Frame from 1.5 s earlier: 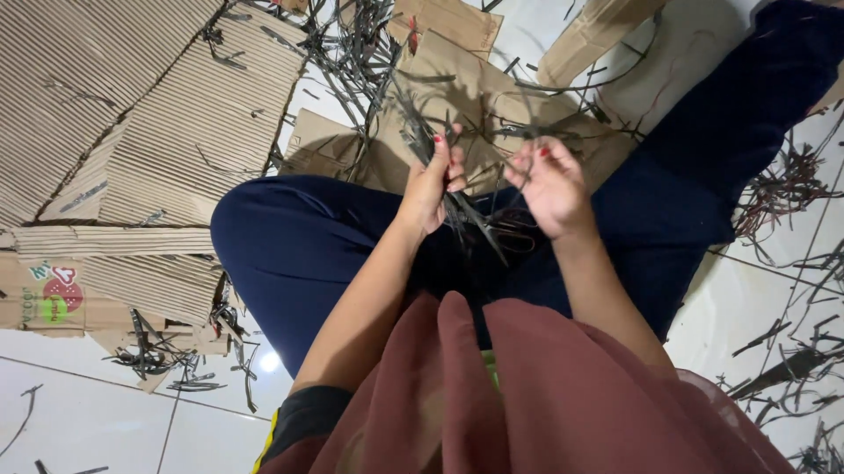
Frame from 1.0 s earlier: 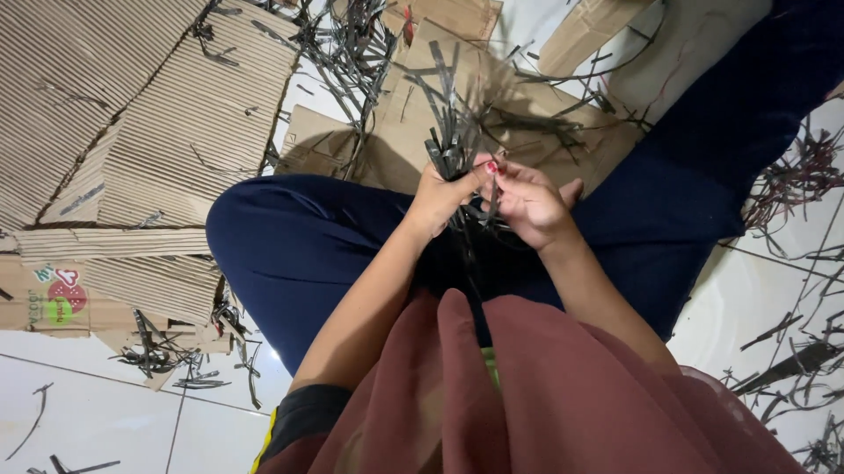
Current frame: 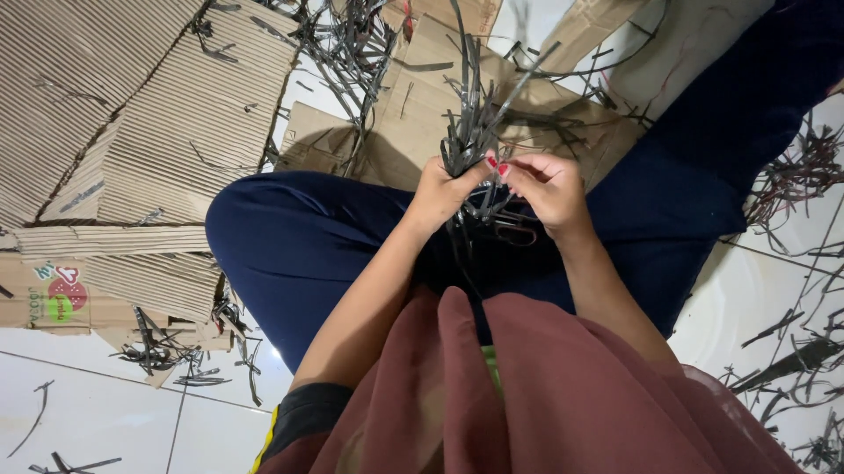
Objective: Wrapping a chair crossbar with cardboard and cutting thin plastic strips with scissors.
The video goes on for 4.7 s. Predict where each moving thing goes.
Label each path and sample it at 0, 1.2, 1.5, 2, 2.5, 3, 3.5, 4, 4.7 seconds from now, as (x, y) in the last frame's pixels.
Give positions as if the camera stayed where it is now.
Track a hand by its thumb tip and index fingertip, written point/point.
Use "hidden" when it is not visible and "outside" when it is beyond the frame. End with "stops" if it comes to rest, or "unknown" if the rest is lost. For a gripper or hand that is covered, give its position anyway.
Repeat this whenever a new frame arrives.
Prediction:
bundle of black plastic strips: (464, 147) (480, 154) (484, 152) (461, 147) (465, 146) (466, 146) (481, 154) (471, 148) (462, 144)
left hand: (498, 154)/(483, 179) (504, 180)/(496, 195) (502, 185)/(495, 200) (498, 168)/(489, 161) (491, 169)/(486, 171) (491, 170)/(484, 170) (496, 172)/(483, 183) (493, 169)/(487, 171) (488, 167)/(484, 166)

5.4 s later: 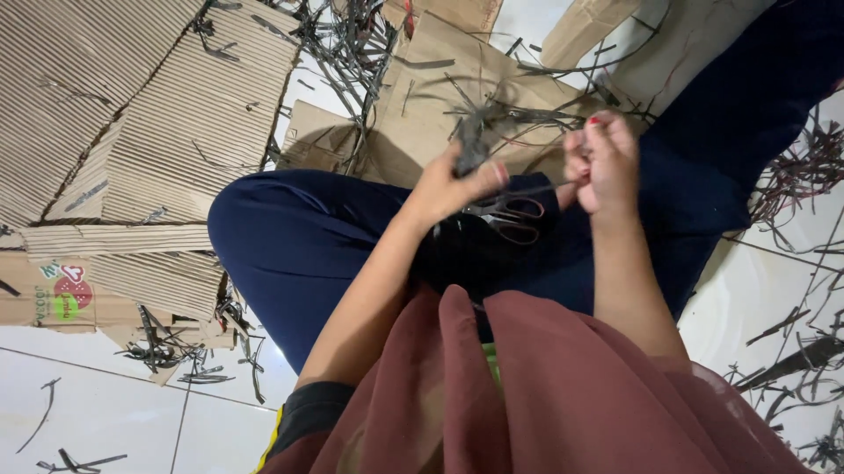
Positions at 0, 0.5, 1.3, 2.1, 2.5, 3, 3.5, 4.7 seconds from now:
bundle of black plastic strips: (470, 145) (428, 135) (454, 146) (440, 142) (437, 144) (417, 147) (449, 138) (457, 135)
thin black plastic strip: (547, 187) (605, 208) hidden hidden hidden hidden hidden hidden
thin black plastic strip: hidden hidden (528, 118) (525, 69) (520, 152) (489, 150) (491, 147) (498, 155)
left hand: (506, 172)/(480, 162) (444, 150)/(436, 165) (475, 149)/(491, 162) (470, 151)/(467, 154) (479, 152)/(469, 139) (447, 134)/(458, 158) (484, 146)/(481, 150) (495, 156)/(489, 145)
right hand: (596, 117)/(599, 118) (621, 132)/(618, 130) (549, 117)/(550, 101) (531, 97)/(538, 92) (515, 130)/(521, 130) (498, 164)/(494, 154) (500, 160)/(492, 154) (499, 154)/(499, 145)

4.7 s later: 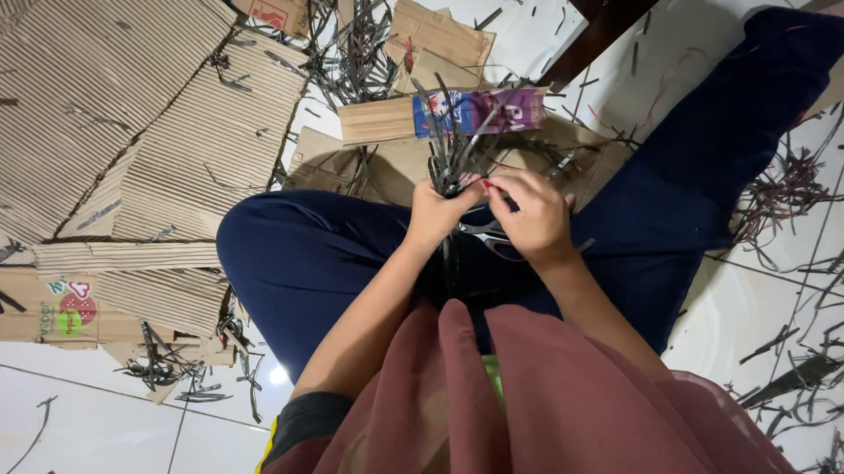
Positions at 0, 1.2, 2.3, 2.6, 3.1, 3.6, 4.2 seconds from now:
bundle of black plastic strips: (448, 169) (467, 174) (467, 173) (464, 173) (466, 174) (460, 172) (452, 168)
thin black plastic strip: (488, 187) (497, 203) (491, 215) (490, 215) (494, 212) (505, 209) (508, 159)
left hand: (485, 188)/(479, 177) (493, 201)/(488, 196) (494, 188)/(490, 188) (496, 185)/(492, 186) (496, 184)/(494, 189) (494, 180)/(493, 176) (480, 165)/(478, 184)
right hand: (489, 185)/(489, 178) (497, 191)/(503, 182) (502, 189)/(508, 191) (500, 187)/(508, 188) (496, 188)/(508, 190) (499, 185)/(514, 179) (531, 165)/(531, 158)

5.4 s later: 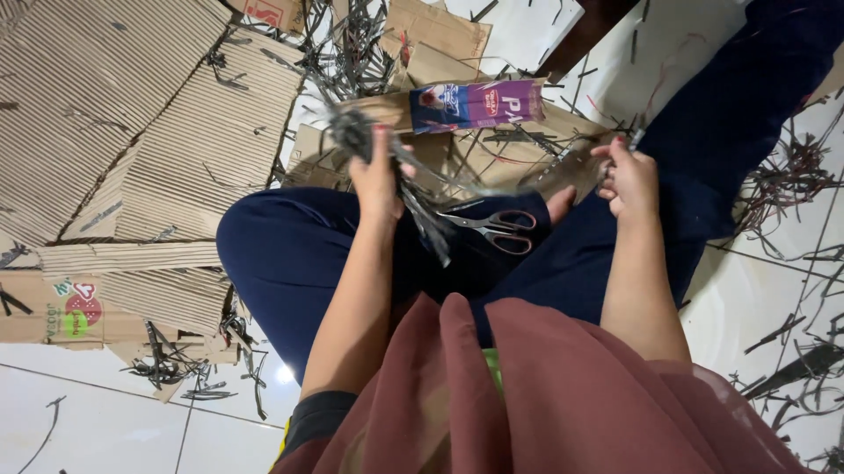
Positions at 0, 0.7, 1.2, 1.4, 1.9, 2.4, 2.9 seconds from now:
bundle of black plastic strips: (376, 161) (445, 164) (448, 167) (440, 163) (396, 163) (372, 160) (393, 157)
thin black plastic strip: (580, 161) (491, 178) (489, 182) (501, 177) (503, 205) (604, 147) (571, 145)
left hand: (373, 122)/(381, 138) (478, 165)/(470, 164) (477, 165)/(471, 166) (464, 152)/(465, 159) (399, 130)/(406, 141) (374, 128)/(385, 136) (411, 132)/(414, 141)
right hand: (619, 137)/(595, 151) (495, 163)/(491, 164) (490, 175)/(492, 173) (499, 168)/(497, 169) (506, 219)/(521, 224) (611, 123)/(604, 149) (577, 124)/(564, 138)

